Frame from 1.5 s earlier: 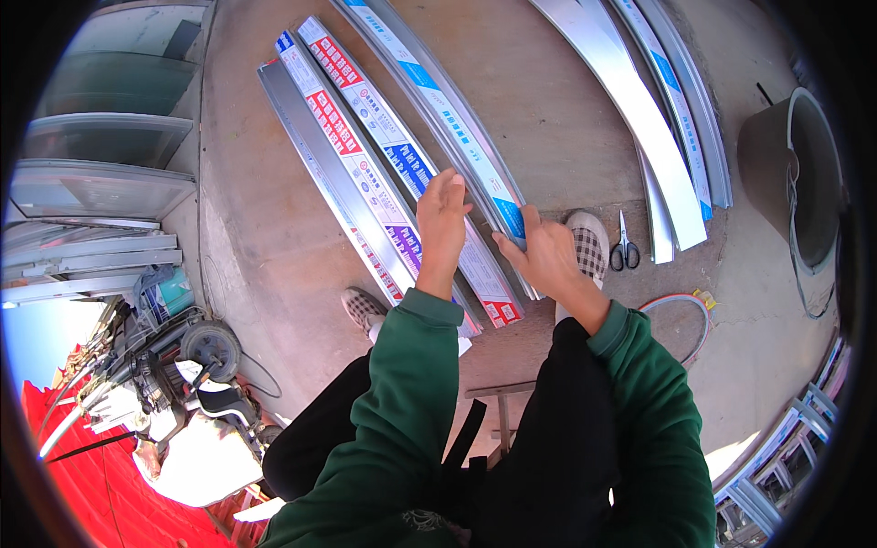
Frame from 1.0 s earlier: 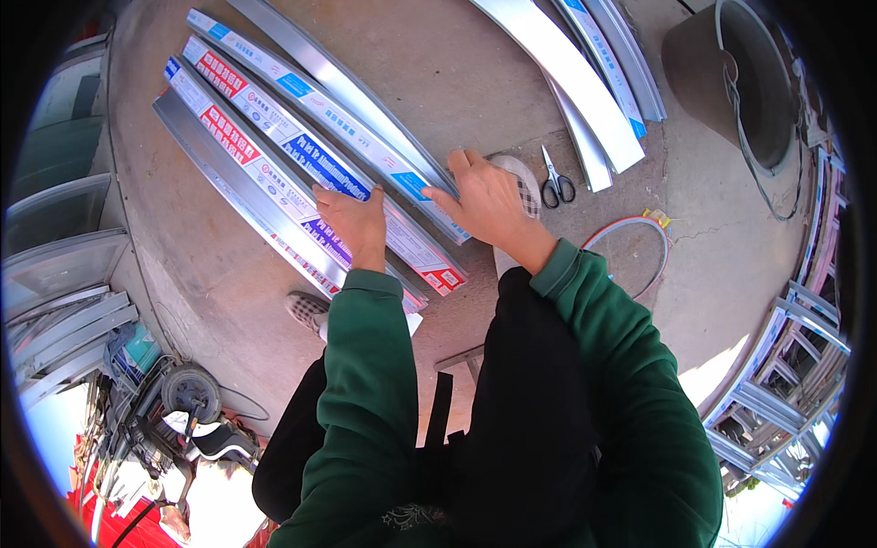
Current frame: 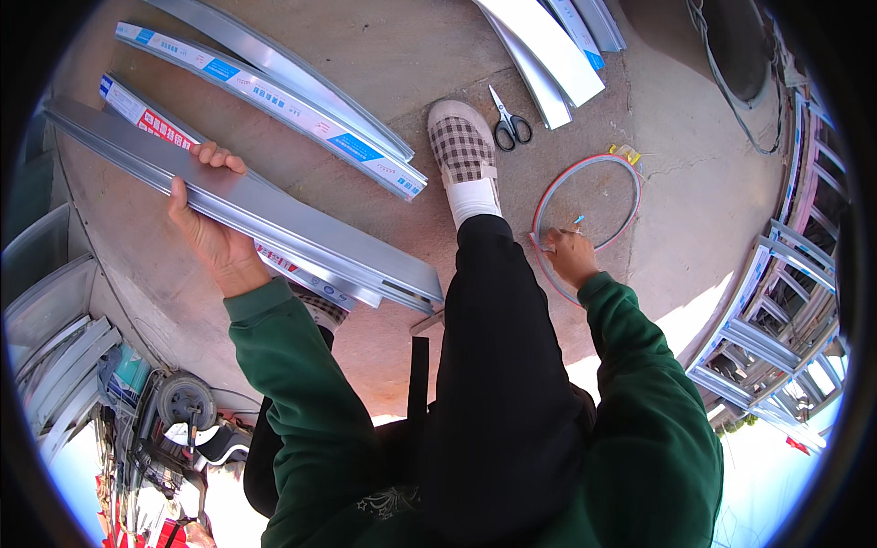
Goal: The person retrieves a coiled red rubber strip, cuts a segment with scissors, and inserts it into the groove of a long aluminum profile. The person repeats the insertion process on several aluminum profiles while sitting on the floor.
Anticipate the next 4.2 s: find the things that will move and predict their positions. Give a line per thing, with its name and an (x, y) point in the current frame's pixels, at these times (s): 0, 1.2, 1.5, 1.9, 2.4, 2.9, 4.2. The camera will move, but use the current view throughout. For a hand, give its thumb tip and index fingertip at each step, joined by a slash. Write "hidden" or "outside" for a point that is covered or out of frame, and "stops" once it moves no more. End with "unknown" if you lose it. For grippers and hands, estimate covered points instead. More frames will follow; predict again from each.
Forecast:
aluminum profile with red and dark blue labels: (240, 205) (242, 214) (243, 213) (243, 213) (240, 208) (230, 211) (208, 207)
red and gray rubber strip: (582, 162) (672, 163) (676, 167) (678, 158) (650, 137) (616, 128) (559, 305)
left hand: (174, 182)/(196, 153) (169, 207)/(180, 201) (171, 205)/(183, 198) (173, 203)/(184, 196) (181, 188)/(191, 180) (175, 196)/(190, 186) (184, 193)/(192, 185)
right hand: (547, 253)/(551, 244) (509, 215)/(494, 196) (510, 221)/(497, 200) (521, 223)/(500, 198) (482, 214)/(471, 198) (471, 207)/(471, 201) (458, 209)/(461, 212)

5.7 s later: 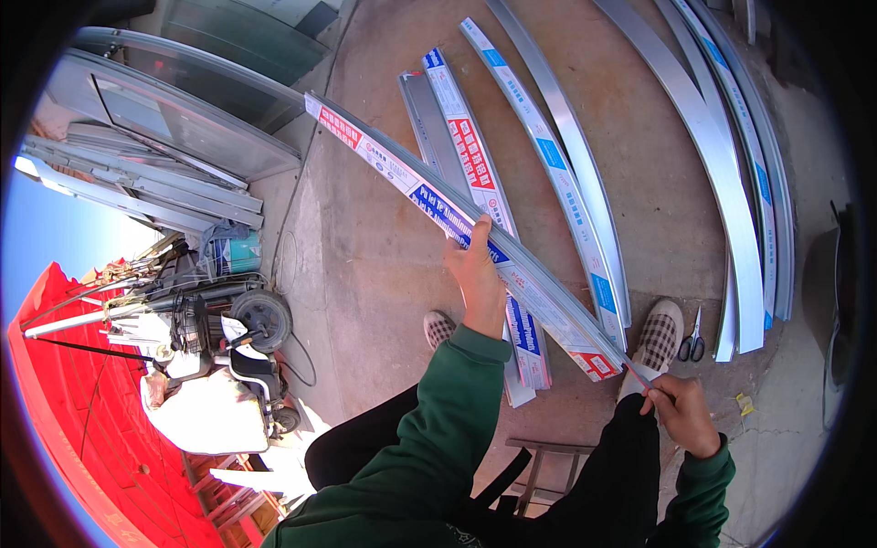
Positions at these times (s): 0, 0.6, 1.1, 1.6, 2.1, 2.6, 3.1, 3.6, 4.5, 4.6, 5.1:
aluminum profile with red and dark blue labels: (466, 226) (478, 222) (480, 223) (486, 217) (492, 215) (502, 226) (499, 259) (479, 267) (521, 270) stops
red and gray rubber strip: (640, 378) (648, 377) (656, 385) (658, 379) (656, 378) (645, 382) (632, 410) (680, 378) (706, 334) (709, 337) (719, 417)
black-handled scissors: (693, 340) (693, 340) (693, 340) (693, 340) (693, 340) (693, 340) (693, 340) (698, 337) (644, 338) (645, 341) (655, 324)
left hand: (485, 219)/(480, 217) (503, 221)/(497, 219) (505, 221)/(497, 221) (519, 223)/(509, 225) (533, 223)/(519, 225) (525, 221)/(513, 219) (487, 226)/(488, 223) (458, 232)/(462, 231) (509, 249)/(490, 228) (490, 244)/(483, 232) (483, 246)/(478, 231)
right hand: (654, 391)/(650, 398) (650, 384)/(644, 389) (660, 393)/(653, 399) (665, 386)/(657, 396) (662, 379)/(656, 394) (657, 383)/(654, 391) (660, 367)/(659, 376) (693, 345)/(703, 344) (628, 352)/(649, 339) (630, 352)/(654, 338) (649, 338)/(660, 337)

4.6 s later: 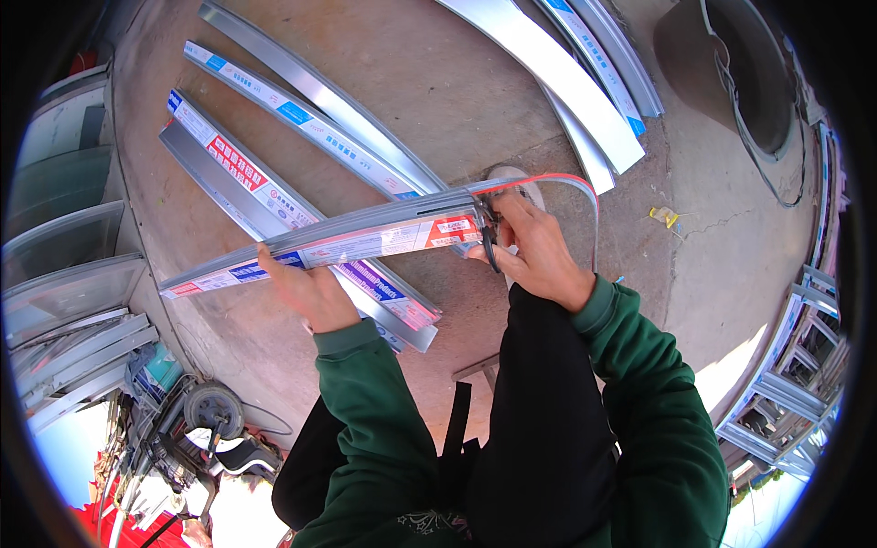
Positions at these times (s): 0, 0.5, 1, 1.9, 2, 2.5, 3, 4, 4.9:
aluminum profile with red and dark blue labels: (318, 245) (319, 246) (331, 248) (326, 256) (324, 253) (308, 244) (297, 251) (302, 251) (307, 248)
red and gray rubber strip: (569, 178) (635, 252) (627, 274) (616, 298) (627, 272) (510, 175) (493, 263) (515, 282) (504, 269)
black-handled scissors: (485, 229) (497, 200) stops
left hand: (269, 245)/(269, 233) (267, 250)/(267, 234) (301, 248)/(262, 239) (289, 245)/(265, 230) (287, 242)/(267, 227) (255, 234)/(266, 221) (242, 241)/(258, 228) (245, 236)/(260, 225) (251, 233)/(265, 223)
right hand: (471, 251)/(496, 219) (498, 218)/(511, 209) (554, 217)/(551, 196) (607, 313)/(616, 326) (625, 275)/(618, 300) (440, 82)/(412, 97) (512, 273)/(505, 260) (522, 276)/(508, 291) (516, 280)/(520, 272)

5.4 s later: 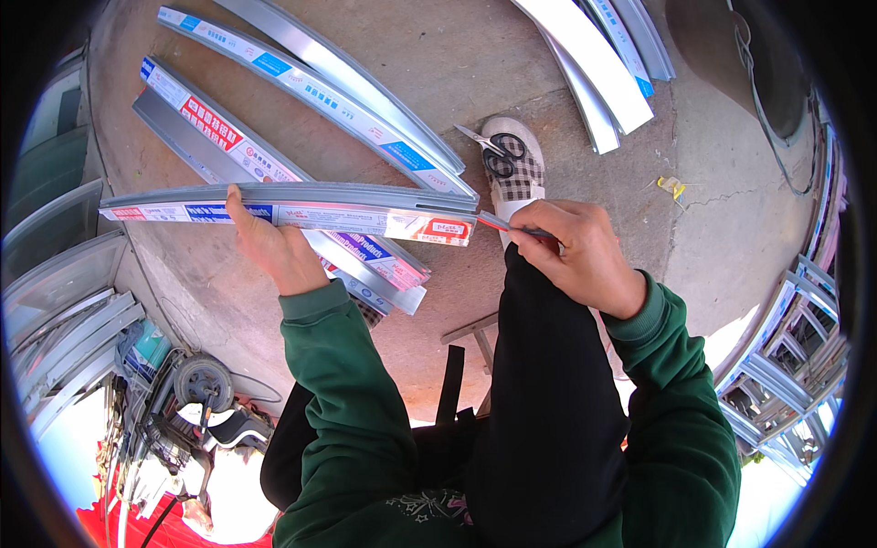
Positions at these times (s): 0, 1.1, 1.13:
red and gray rubber strip: (504, 226) (490, 208) (490, 207)
right hand: (518, 239)/(521, 228) (511, 223)/(513, 216) (511, 220)/(513, 213)

